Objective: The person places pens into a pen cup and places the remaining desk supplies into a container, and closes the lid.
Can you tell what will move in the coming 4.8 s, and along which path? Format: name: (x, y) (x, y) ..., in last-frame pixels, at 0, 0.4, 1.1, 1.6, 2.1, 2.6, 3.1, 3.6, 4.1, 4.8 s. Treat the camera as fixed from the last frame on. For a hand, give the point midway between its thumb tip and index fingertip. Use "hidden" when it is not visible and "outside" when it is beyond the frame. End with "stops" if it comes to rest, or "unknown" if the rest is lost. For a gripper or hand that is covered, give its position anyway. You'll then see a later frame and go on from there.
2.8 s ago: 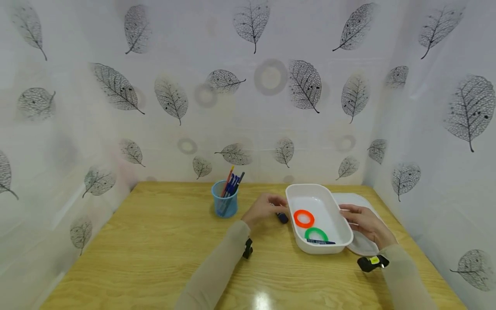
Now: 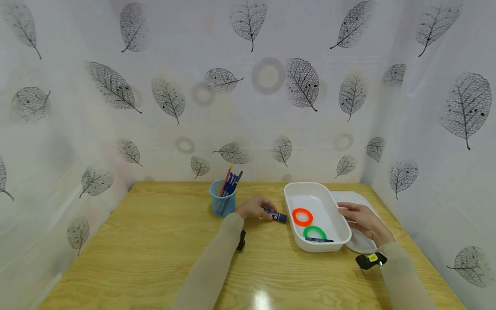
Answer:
dark blue glue stick: (274, 215) (271, 211) (271, 201) (278, 195) (289, 195) (302, 196) (308, 199) (310, 203) (306, 209) (306, 212)
left hand: (274, 215) (273, 212) (273, 201) (280, 195) (288, 194) (301, 196) (307, 199) (309, 202) (306, 200) (303, 202)

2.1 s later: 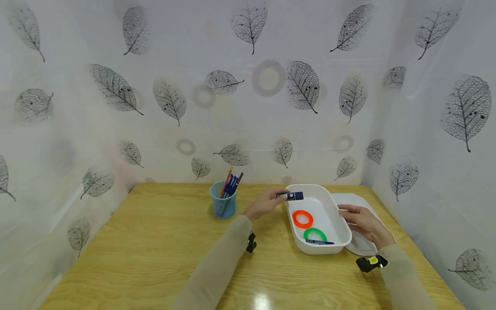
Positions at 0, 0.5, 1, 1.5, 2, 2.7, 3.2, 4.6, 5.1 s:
dark blue glue stick: (289, 196) (303, 198) (309, 201) (311, 205) (306, 211) stops
left hand: (289, 195) (301, 197) (307, 201) (309, 204) (307, 202) (303, 204) (302, 210) (291, 213) (293, 215)
right hand: (339, 208) (339, 208) (339, 209) (339, 208) (339, 208) (339, 208) (342, 209) (372, 220) (381, 226)

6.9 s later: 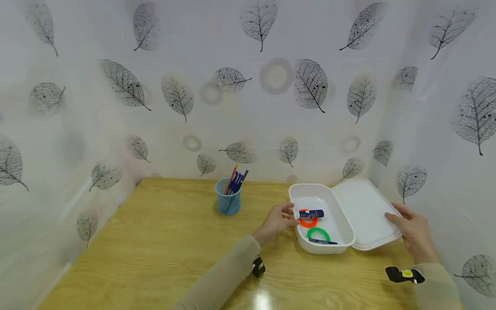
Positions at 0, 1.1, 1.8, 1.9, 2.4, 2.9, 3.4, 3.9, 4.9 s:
white plastic container lid: (367, 214) (367, 202) (357, 201) (354, 201) (343, 199) (330, 200) (330, 212) (326, 216) (323, 213)
right hand: (388, 208) (390, 197) (373, 196) (368, 197) (350, 200) (327, 209) (306, 222) (297, 231) (296, 235)

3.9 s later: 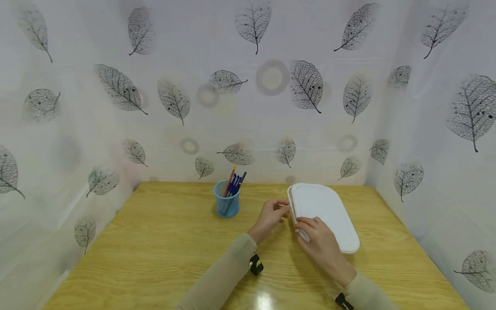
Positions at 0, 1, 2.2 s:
right hand: (296, 232) (295, 236) (333, 210)

